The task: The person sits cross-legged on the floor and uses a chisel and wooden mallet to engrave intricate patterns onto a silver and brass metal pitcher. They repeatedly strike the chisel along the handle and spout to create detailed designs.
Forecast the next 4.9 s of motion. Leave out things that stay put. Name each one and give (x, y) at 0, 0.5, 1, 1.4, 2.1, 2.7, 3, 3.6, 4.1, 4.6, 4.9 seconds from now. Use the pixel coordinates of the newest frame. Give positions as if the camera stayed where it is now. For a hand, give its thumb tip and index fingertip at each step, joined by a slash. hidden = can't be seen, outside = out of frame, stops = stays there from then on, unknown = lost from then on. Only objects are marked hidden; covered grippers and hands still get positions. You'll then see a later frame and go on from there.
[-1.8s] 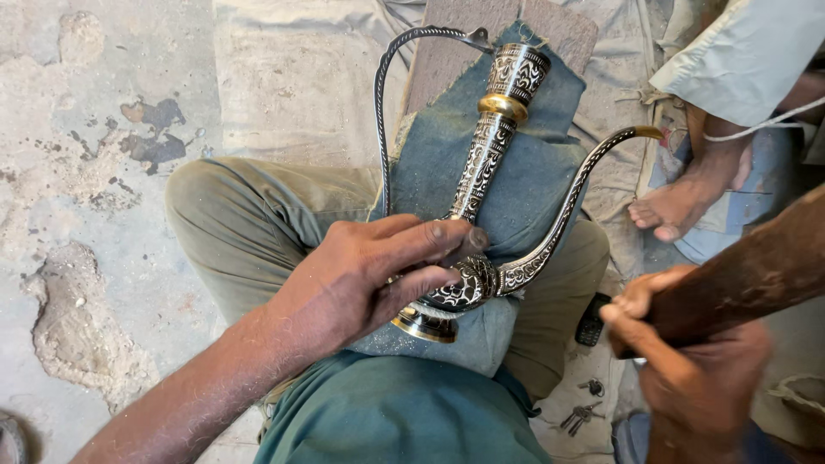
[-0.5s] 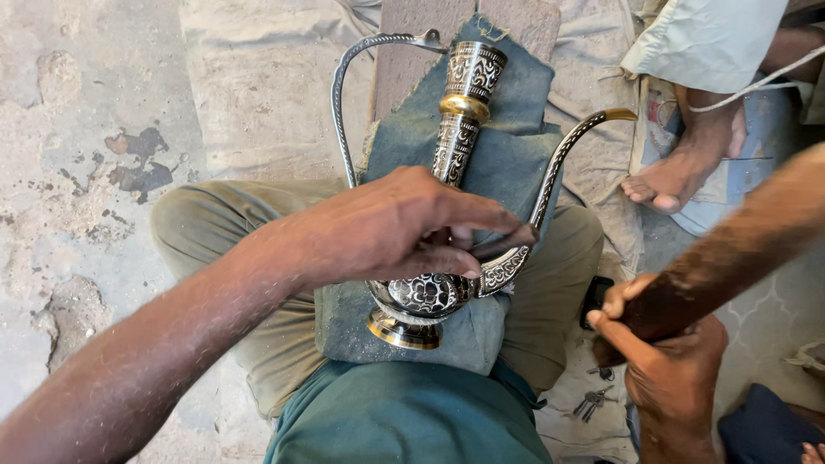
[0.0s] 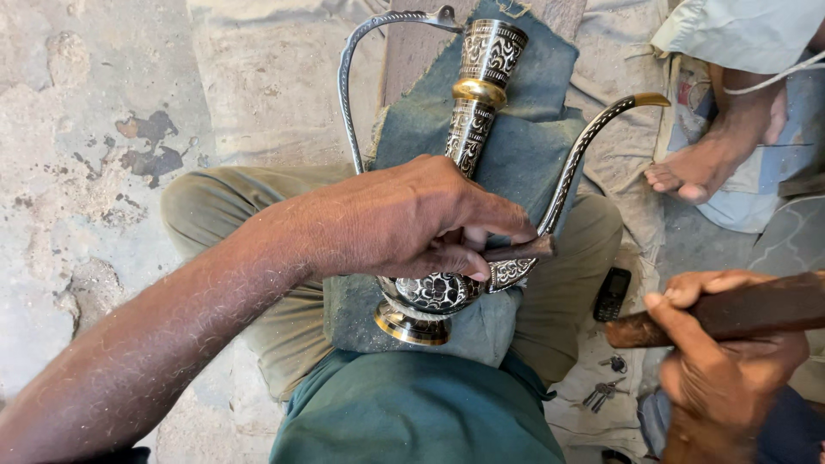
small metal chisel: (518, 251) (492, 225) (476, 218) (434, 209) (401, 202) (439, 210) (437, 214) (377, 223) (388, 239) (389, 236) (373, 209)
wooden stick mallet: (735, 313) (730, 265) (610, 220) (735, 131) (592, 70) (752, 161) (626, 173) (668, 121) (552, 186) (773, 69) (663, 77)
left hand: (489, 281)/(537, 242) (474, 264)/(506, 206) (465, 257)/(496, 196) (433, 248)/(433, 205) (419, 240)/(402, 197) (435, 249)/(452, 187) (434, 251)/(453, 192) (407, 254)/(375, 225) (408, 262)/(380, 232) (414, 259)/(386, 218) (405, 248)/(389, 218)
right hand: (649, 302)/(672, 286) (626, 287)/(658, 270) (651, 280)/(651, 243) (648, 255)/(671, 223) (636, 177)/(632, 129) (655, 226)/(680, 199) (693, 251)/(692, 214) (676, 227)/(688, 202) (704, 184)/(673, 135) (641, 171)/(604, 110) (645, 168)/(660, 105)

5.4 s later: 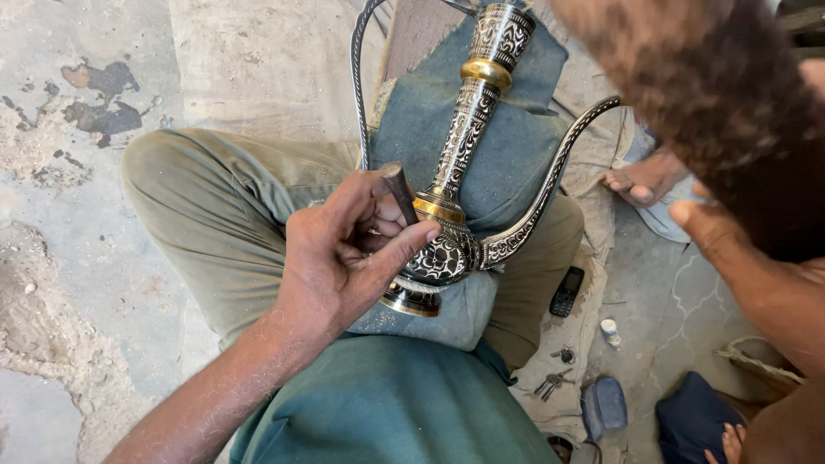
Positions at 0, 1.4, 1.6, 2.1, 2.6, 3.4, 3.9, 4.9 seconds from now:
small metal chisel: (402, 196) (492, 235) (500, 230) (503, 236) (418, 226) (419, 242) (430, 209) (454, 197)
wooden stick mallet: (722, 110) (737, 233) (750, 234) (609, 263) (756, 272) (519, 197) (744, 117) (626, 112)
left hand: (428, 233)/(403, 200) (477, 263)/(500, 212) (483, 268)/(510, 218) (487, 272)/(516, 225) (443, 258)/(417, 237) (440, 258)/(406, 249) (449, 241)/(430, 210) (467, 229)/(443, 211)
right hand: (686, 210)/(705, 191) (657, 291)/(684, 256) (638, 301)/(662, 290) (630, 317)/(650, 301) (661, 287)/(683, 282) (647, 215)/(613, 130) (672, 163)/(721, 87) (664, 215)/(638, 150)

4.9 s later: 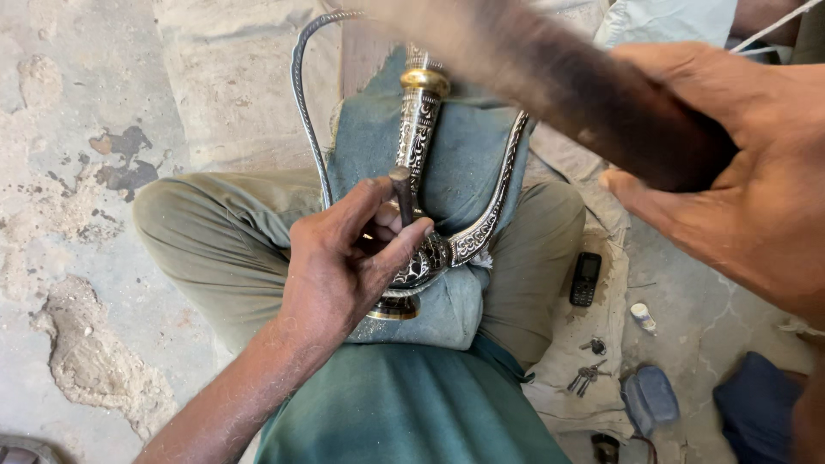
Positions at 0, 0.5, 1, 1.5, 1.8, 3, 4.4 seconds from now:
small metal chisel: (405, 198) (409, 196) (415, 206) (417, 200) (421, 202) (412, 202) (432, 214)
wooden stick mallet: (561, 84) (522, 117) (500, 162) (489, 133) (608, 98) (537, 152) (589, 106)
left hand: (423, 227)/(397, 213) (425, 227)/(399, 217) (427, 230)/(413, 191) (428, 231)/(414, 194) (428, 233)/(415, 200) (429, 230)/(409, 202) (443, 240)/(433, 198)
right hand: (626, 184)/(581, 120) (581, 189)/(557, 105) (568, 194)/(537, 122) (576, 190)/(551, 112) (569, 184)/(545, 95) (632, 186)/(639, 134) (656, 229)/(640, 149)

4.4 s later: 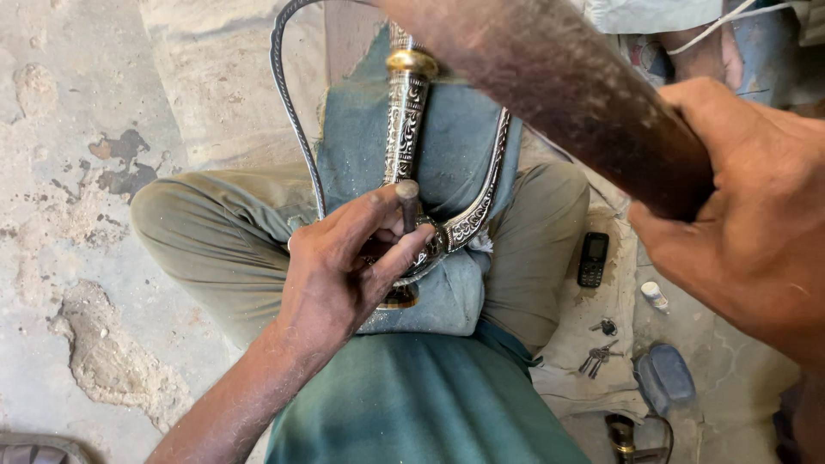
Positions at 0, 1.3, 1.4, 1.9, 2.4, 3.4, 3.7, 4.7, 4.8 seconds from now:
small metal chisel: (409, 209) (417, 214) (419, 212) (417, 216) (416, 228) (454, 233) (454, 234) (463, 235) (470, 230)
wooden stick mallet: (561, 84) (496, 141) (588, 114) (590, 113) (488, 186) (711, 183) (579, 241) (630, 208) (647, 202)
left hand: (422, 235)/(408, 192) (427, 233)/(418, 200) (426, 234)/(418, 195) (424, 236)/(417, 201) (424, 240)/(416, 212) (449, 261)/(460, 217) (448, 261)/(464, 217) (453, 258)/(472, 216) (455, 257)/(474, 216)
right hand: (642, 210)/(618, 126) (623, 213)/(622, 155) (614, 205)/(618, 145) (596, 200)/(600, 138) (617, 223)/(625, 172) (637, 274)/(642, 251) (646, 277)/(654, 243) (640, 272)/(656, 242) (639, 270)/(649, 246)

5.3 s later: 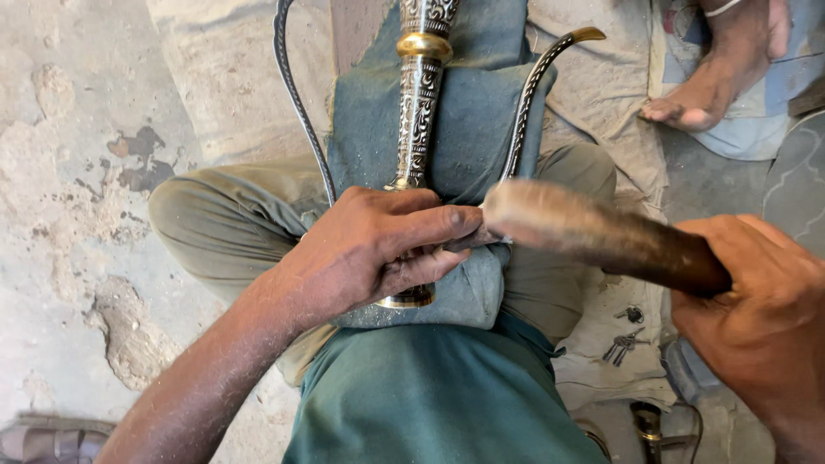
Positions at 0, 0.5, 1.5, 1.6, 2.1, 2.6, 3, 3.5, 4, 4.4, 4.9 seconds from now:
small metal chisel: (469, 240) (470, 241) (443, 259) (452, 259) (464, 287) (460, 260) (454, 267) (455, 274) stops
wooden stick mallet: (599, 236) (641, 217) (689, 259) (647, 257) (731, 322) (716, 324) (745, 313) (743, 293) (629, 291) (727, 319) (604, 302)
left hand: (461, 265)/(485, 219) (458, 266)/(483, 221) (429, 290)/(470, 241) (435, 290)/(477, 241) (440, 311)/(501, 281) (437, 295)/(479, 252) (430, 297)/(475, 251) (433, 306)/(484, 259) (430, 299)/(478, 254) (429, 302)/(479, 261) (429, 299)/(479, 262)
right hand: (667, 262)/(680, 229) (666, 254)/(683, 236) (564, 312)/(584, 300) (564, 324)/(583, 315) (585, 318)/(606, 324) (596, 324)/(633, 311) (590, 350)/(617, 328) (586, 343)/(620, 330) (584, 350)/(612, 336) (580, 345)/(608, 332) (586, 349)/(611, 339)

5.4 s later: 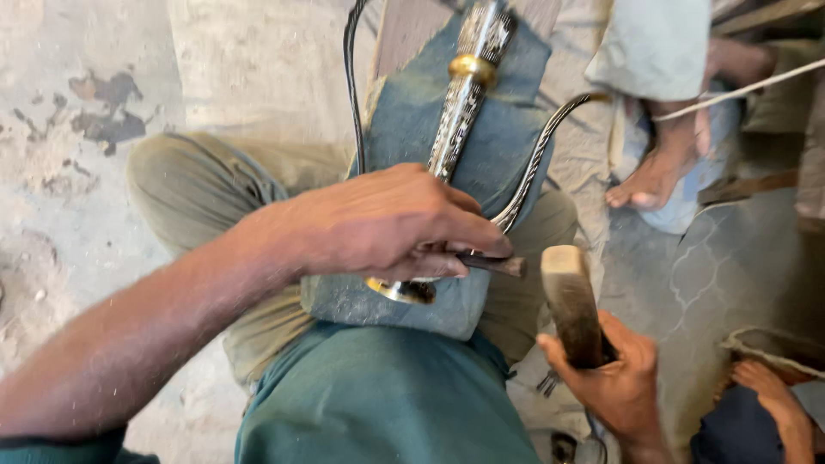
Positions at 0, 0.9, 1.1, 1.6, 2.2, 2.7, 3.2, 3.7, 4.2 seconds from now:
small metal chisel: (492, 264) (369, 162) (461, 177) (483, 177) (449, 194) (447, 228) (488, 216) (491, 213) (510, 237)
wooden stick mallet: (572, 307) (559, 404) (601, 393) (670, 219) (621, 170) (524, 200) (683, 167) (667, 192) (646, 253)
left hand: (472, 273)/(511, 248) (378, 211)/(377, 178) (456, 220)/(466, 174) (481, 221)/(468, 190) (466, 231)/(428, 215) (467, 243)/(463, 217) (495, 243)/(496, 214) (484, 243)/(498, 203) (491, 253)/(526, 223)
right hand: (552, 352)/(580, 342) (453, 344)/(473, 330) (476, 334)/(491, 320) (569, 278)/(597, 248) (658, 246)/(684, 210) (648, 256)/(649, 203) (643, 250)/(667, 221) (595, 275)/(618, 258) (586, 300)/(604, 284)

